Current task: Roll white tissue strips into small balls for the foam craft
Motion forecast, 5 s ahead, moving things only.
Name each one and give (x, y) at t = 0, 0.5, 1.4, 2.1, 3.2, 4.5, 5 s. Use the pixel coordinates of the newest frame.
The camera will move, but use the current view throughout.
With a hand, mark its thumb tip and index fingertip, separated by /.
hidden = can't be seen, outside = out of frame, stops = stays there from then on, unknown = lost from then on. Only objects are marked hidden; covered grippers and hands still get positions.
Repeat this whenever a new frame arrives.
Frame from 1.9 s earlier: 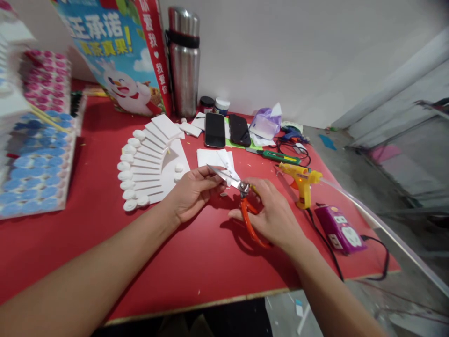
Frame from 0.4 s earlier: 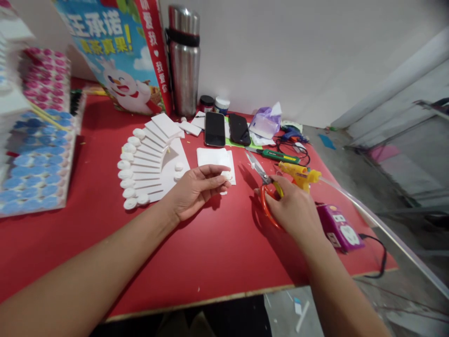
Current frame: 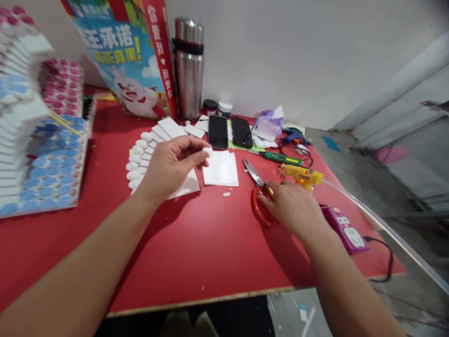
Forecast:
scissors with red and yellow handles: (263, 187) (272, 190) stops
small white tissue ball: (208, 152) hidden hidden hidden (202, 173) hidden hidden
stack of white tissues: (220, 168) (220, 168) (217, 166) (217, 165) (220, 159) (220, 159) (224, 166)
left hand: (215, 155)/(212, 150) (197, 169)/(199, 172) (204, 167)/(209, 173) (199, 165)/(202, 170) (169, 122)/(170, 123) (192, 138)/(192, 145) (218, 170)/(221, 172)
right hand: (261, 191)/(269, 192) (222, 170)/(228, 169) (222, 177)/(222, 174) (209, 173)/(211, 164) (200, 178)/(199, 171) (217, 164)/(211, 157) (235, 172)/(233, 175)

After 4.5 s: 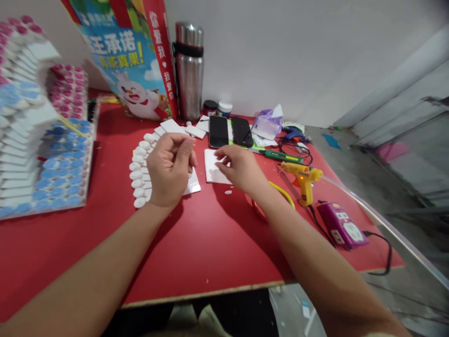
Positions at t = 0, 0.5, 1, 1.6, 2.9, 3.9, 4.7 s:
white tissue sheet: hidden hidden hidden (227, 167) (227, 170) (231, 171) (279, 108)
stack of white tissues: (216, 167) (225, 165) (226, 165) (229, 170) (234, 175) stops
left hand: (194, 139)/(194, 145) (219, 169)/(222, 171) (219, 174)/(221, 169) (221, 182)/(222, 173) (213, 174)/(216, 177) (224, 176)/(218, 170) (232, 195)/(230, 176)
right hand: (218, 164)/(213, 157) (236, 171)/(234, 173) (235, 173)/(233, 175) (235, 174)/(234, 175) (235, 182)/(236, 180) (244, 164)/(242, 168) (321, 125)/(325, 123)

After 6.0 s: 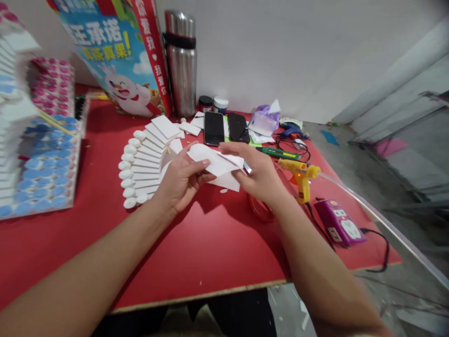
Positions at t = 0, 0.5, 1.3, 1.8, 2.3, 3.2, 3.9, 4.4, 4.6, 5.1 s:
white tissue sheet: (215, 160) (237, 186) (248, 187) (239, 185) (237, 182) (235, 180) (237, 187) (241, 190) (244, 192) (241, 195)
left hand: (216, 160)/(205, 147) (214, 151)/(215, 167) (208, 170)/(216, 166) (220, 173)/(217, 157) (219, 166)/(211, 171) (207, 163)/(208, 157) (216, 164)/(218, 165) (216, 174)/(223, 169) (212, 176)/(223, 167) (222, 177)/(225, 174)
right hand: (235, 168)/(219, 148) (231, 167)/(232, 169) (247, 168)/(240, 165) (237, 172)/(237, 162) (243, 173)/(243, 164) (265, 161)/(259, 165) (230, 182)/(226, 182) (234, 180)/(232, 181) (233, 180)/(233, 182) (233, 184)/(230, 184)

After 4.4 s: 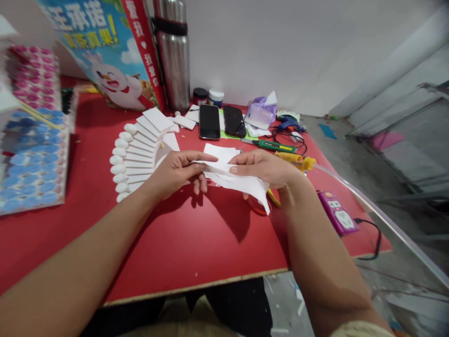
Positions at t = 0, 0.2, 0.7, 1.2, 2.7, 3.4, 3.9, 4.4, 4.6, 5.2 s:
white tissue sheet: (235, 183) (238, 185) (236, 188) (237, 203) (246, 199) (253, 196) (245, 197) (252, 202) (256, 203) (255, 203)
left hand: (210, 167)/(218, 162) (206, 169)/(218, 160) (216, 170)/(220, 167) (206, 172)/(214, 170) (213, 172)/(213, 172) (212, 170)/(215, 172) (204, 156)/(211, 162) (214, 171)/(210, 178) (209, 172)/(203, 180) (212, 176)/(209, 185)
right hand: (227, 172)/(226, 174) (227, 172)/(228, 175) (227, 177)/(225, 177) (241, 150)/(221, 164) (204, 167)/(209, 178) (215, 170)/(219, 173) (215, 166)/(216, 171) (216, 169)/(214, 170) (214, 171)/(213, 172) (214, 174)/(214, 176)

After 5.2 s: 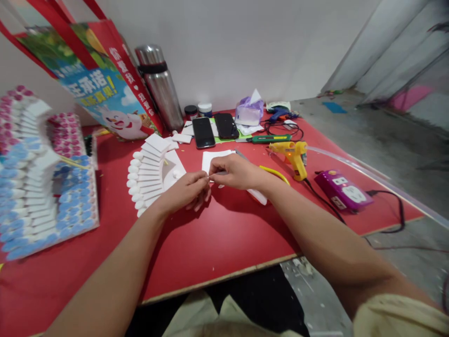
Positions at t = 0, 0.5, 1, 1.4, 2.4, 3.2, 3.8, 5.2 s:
white tissue sheet: (256, 196) (250, 195) (252, 196) (239, 196) (240, 201) (238, 194) (242, 197) (238, 197)
left hand: (212, 179)/(211, 188) (204, 166)/(210, 182) (209, 170)/(207, 181) (207, 170)/(207, 178) (209, 173)/(212, 171) (211, 168)/(213, 169) (206, 170)/(213, 176) (205, 166)/(208, 166)
right hand: (213, 177)/(213, 180) (213, 170)/(212, 172) (212, 171)/(211, 173) (211, 170)/(213, 175) (209, 169)/(212, 173) (207, 164)/(209, 169) stops

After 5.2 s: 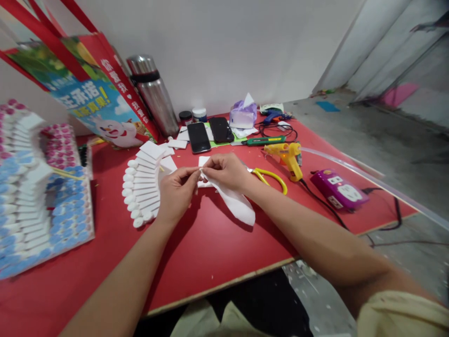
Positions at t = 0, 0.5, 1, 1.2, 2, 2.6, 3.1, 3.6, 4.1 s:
white tissue sheet: (234, 201) (233, 204) (229, 205) (226, 205) (230, 193) (229, 201) (232, 198) (218, 196) (226, 190)
right hand: (203, 171)/(204, 176) (199, 171)/(202, 177) (206, 169)/(206, 175) (203, 171)/(204, 175) (199, 166)/(200, 172) (200, 168)/(203, 175) (201, 170)/(203, 174) (201, 160)/(203, 170) (204, 163)/(198, 172)

